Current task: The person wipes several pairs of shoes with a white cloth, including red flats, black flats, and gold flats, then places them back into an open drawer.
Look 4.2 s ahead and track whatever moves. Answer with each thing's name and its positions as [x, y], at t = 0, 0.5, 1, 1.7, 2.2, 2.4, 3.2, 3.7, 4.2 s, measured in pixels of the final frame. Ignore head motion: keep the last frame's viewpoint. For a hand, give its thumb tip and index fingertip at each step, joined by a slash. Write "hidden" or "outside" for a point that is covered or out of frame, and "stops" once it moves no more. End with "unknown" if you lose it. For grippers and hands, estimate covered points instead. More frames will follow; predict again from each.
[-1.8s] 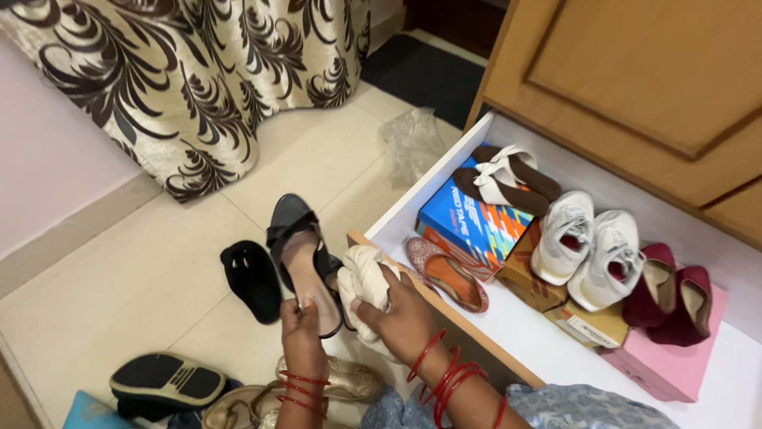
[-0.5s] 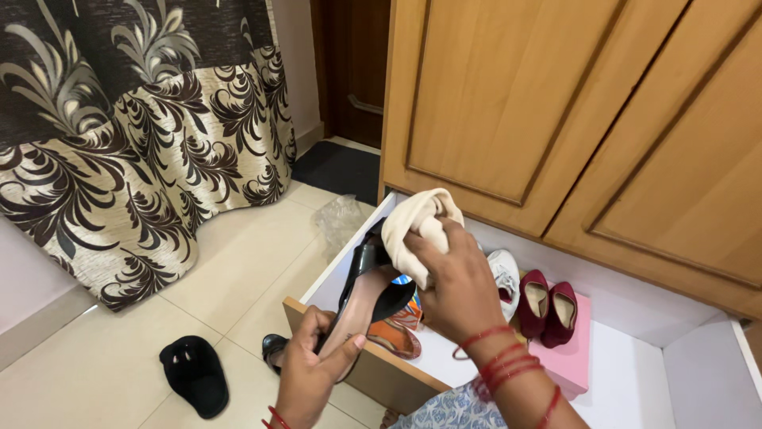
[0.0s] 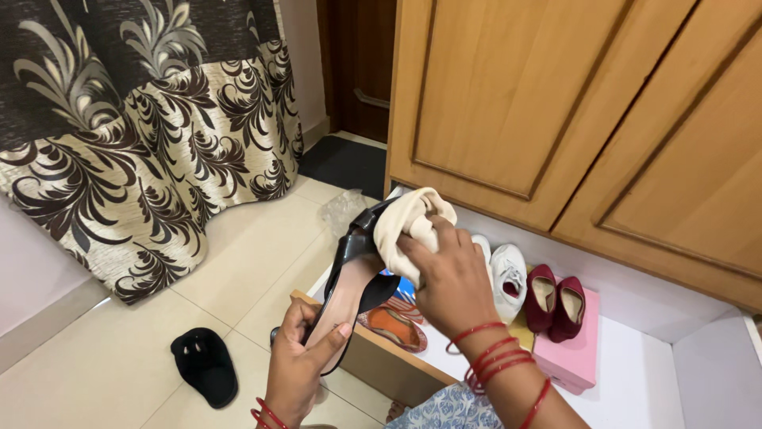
white cloth: [411, 228] [366, 270] [377, 261] [419, 246] [405, 284] [393, 309] [362, 324] [412, 343] [461, 310]
black cross-strap sandal with beige insole: [354, 281] [351, 273] [354, 307] [373, 284] [363, 269] [355, 262] [354, 252] [364, 256] [402, 261]
left hand: [344, 327]/[324, 329] [345, 320]/[324, 326] [358, 328]/[333, 334] [365, 332]/[337, 339] [350, 308]/[345, 293] [333, 295]/[330, 292] [318, 300]/[339, 293] [367, 292]/[367, 306] [430, 290]/[417, 281]
right hand: [432, 272]/[409, 242] [379, 317]/[374, 278] [388, 312]/[382, 267] [423, 288]/[420, 251] [402, 322]/[407, 283] [395, 340]/[396, 298] [380, 376]/[365, 335] [388, 319]/[392, 321] [445, 294]/[449, 292]

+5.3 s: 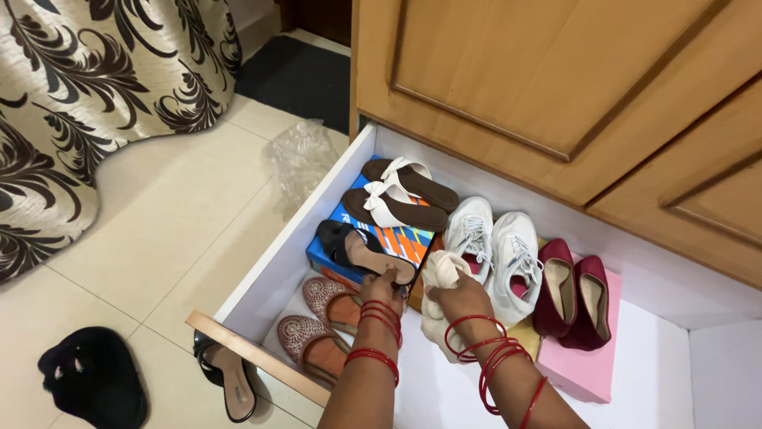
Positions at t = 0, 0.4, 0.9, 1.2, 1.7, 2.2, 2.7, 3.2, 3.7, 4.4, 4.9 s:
white cloth: [442, 292] [437, 292] [382, 293] [295, 334] [206, 383] [196, 387] [228, 399] [164, 399] [135, 394] [598, 400] outside
black cross-strap sandal with beige insole: [227, 375] [227, 375] [227, 375] [227, 375] [227, 375] [227, 375] [211, 362] [61, 403] outside outside hidden
left hand: [393, 266]/[384, 264] [392, 266]/[385, 263] [346, 280]/[337, 276] [273, 319]/[265, 311] [232, 389]/[238, 391] [245, 383]/[249, 390] [266, 397]/[259, 407] [163, 413]/[160, 407] outside/[155, 384] outside/[396, 378] outside
right hand: [428, 291]/[448, 274] [424, 293]/[445, 275] [373, 307]/[385, 283] [289, 351]/[304, 324] [199, 411]/[210, 354] [210, 427]/[187, 388] [242, 424]/[229, 403] outside/[162, 387] outside/[116, 404] outside/[595, 404] outside

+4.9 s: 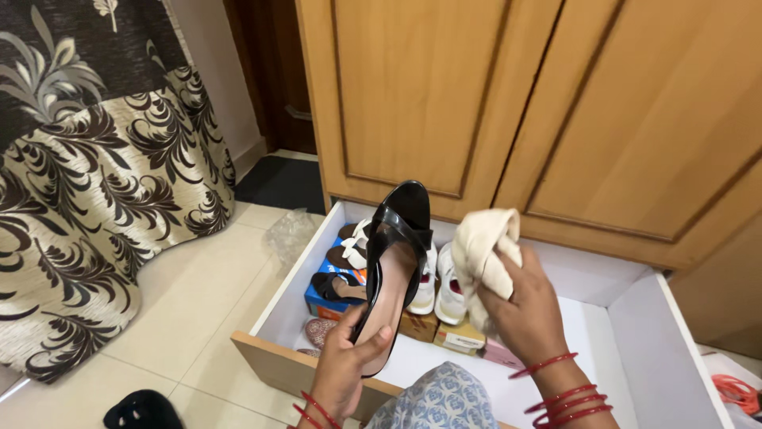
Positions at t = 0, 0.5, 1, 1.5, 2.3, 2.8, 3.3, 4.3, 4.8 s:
white cloth: [485, 254] [537, 219] [508, 218] [454, 246] [497, 285] [469, 313] [438, 302] [416, 351] [453, 324]
black cross-strap sandal with beige insole: [392, 276] [420, 294] [419, 293] [412, 305] [424, 297] [407, 298] [391, 298] [368, 285] [379, 274]
left hand: [390, 329]/[385, 305] [405, 356]/[403, 328] [394, 359]/[388, 314] [411, 345]/[404, 326] [404, 350]/[405, 325] [391, 343]/[399, 327] [388, 339]/[393, 326] [334, 315]/[361, 296] [383, 344]/[370, 320]
right hand: [481, 286]/[482, 250] [517, 243]/[531, 205] [495, 262]/[495, 227] [462, 289]/[464, 253] [493, 289]/[494, 263] [466, 328]/[467, 291] [434, 329]/[437, 292] [426, 393]/[407, 355] [452, 363]/[449, 314]

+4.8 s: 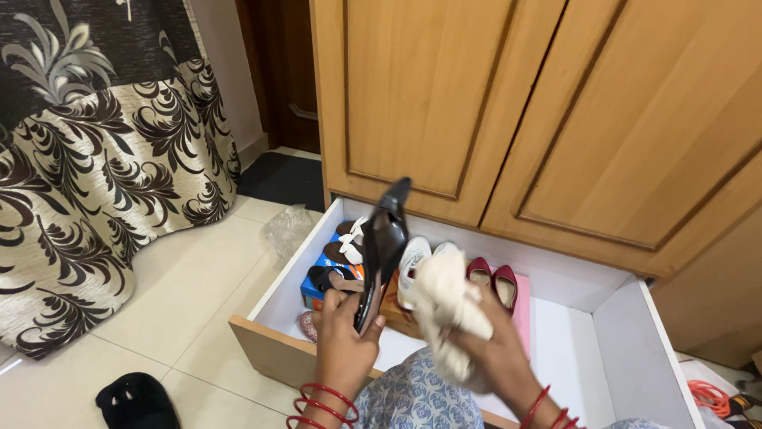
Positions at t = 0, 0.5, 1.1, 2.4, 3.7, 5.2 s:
white cloth: [446, 304] [442, 246] [414, 264] [421, 295] [411, 312] [432, 301]
black cross-strap sandal with beige insole: [381, 254] [389, 282] [380, 303] [373, 264] [358, 250] [378, 257]
left hand: [381, 321]/[369, 299] [378, 326]/[375, 293] [371, 331]/[372, 293] [350, 298]/[378, 290] [327, 288]/[357, 283] [386, 279]/[393, 273]
right hand: [443, 338]/[442, 295] [443, 290]/[436, 259] [414, 313]/[408, 278] [415, 310]/[419, 275] [416, 327]/[410, 278] [404, 299]/[415, 278]

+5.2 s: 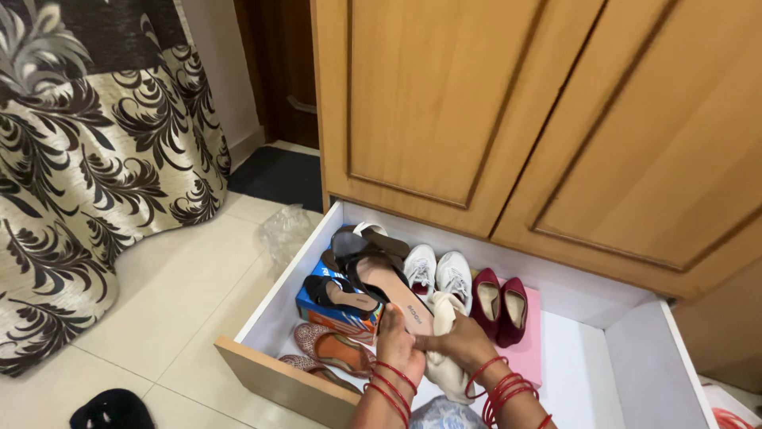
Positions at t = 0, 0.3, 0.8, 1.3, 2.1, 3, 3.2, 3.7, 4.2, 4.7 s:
white cloth: [445, 340] [437, 303] [416, 283] [421, 292] [431, 291] [399, 297] [381, 316] [388, 333] [367, 340] [366, 340]
black cross-strap sandal with beige insole: [342, 296] [342, 296] [336, 287] [346, 299] [337, 284] [349, 278] stops
black cross-strap sandal with beige insole: [383, 281] [386, 287] [379, 281] [387, 272] [405, 258] [367, 273] [351, 293] [342, 338] [341, 314] [334, 302]
left hand: [391, 306]/[399, 297] [399, 307]/[407, 301] [365, 297]/[363, 308] [344, 314]/[335, 319] [313, 291]/[313, 285] [327, 276]/[330, 296] [361, 309]/[355, 315] [323, 332]/[327, 325] [320, 293]/[322, 294] [328, 294]/[301, 290]
right hand: [414, 339]/[425, 308] [412, 326]/[436, 292] [401, 306]/[419, 284] [398, 299]/[422, 292] [412, 284]/[432, 287] [377, 301]/[396, 293] [357, 328]/[381, 311] [381, 307]/[379, 315] [369, 316]/[365, 320] [370, 316]/[362, 319]

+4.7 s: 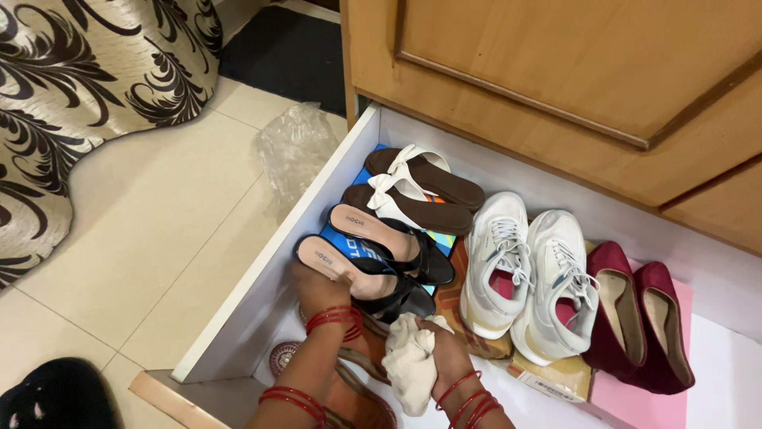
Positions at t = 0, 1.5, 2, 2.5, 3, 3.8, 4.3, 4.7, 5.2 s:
white cloth: [411, 360] [435, 386] outside outside outside outside outside outside outside
black cross-strap sandal with beige insole: [361, 278] [343, 260] stops
left hand: [351, 272]/[308, 262] [406, 319]/[418, 314] [244, 380]/[267, 364] outside outside outside outside outside outside
right hand: [418, 320]/[405, 320] [412, 370]/[410, 344] outside/[233, 363] outside outside outside outside outside outside

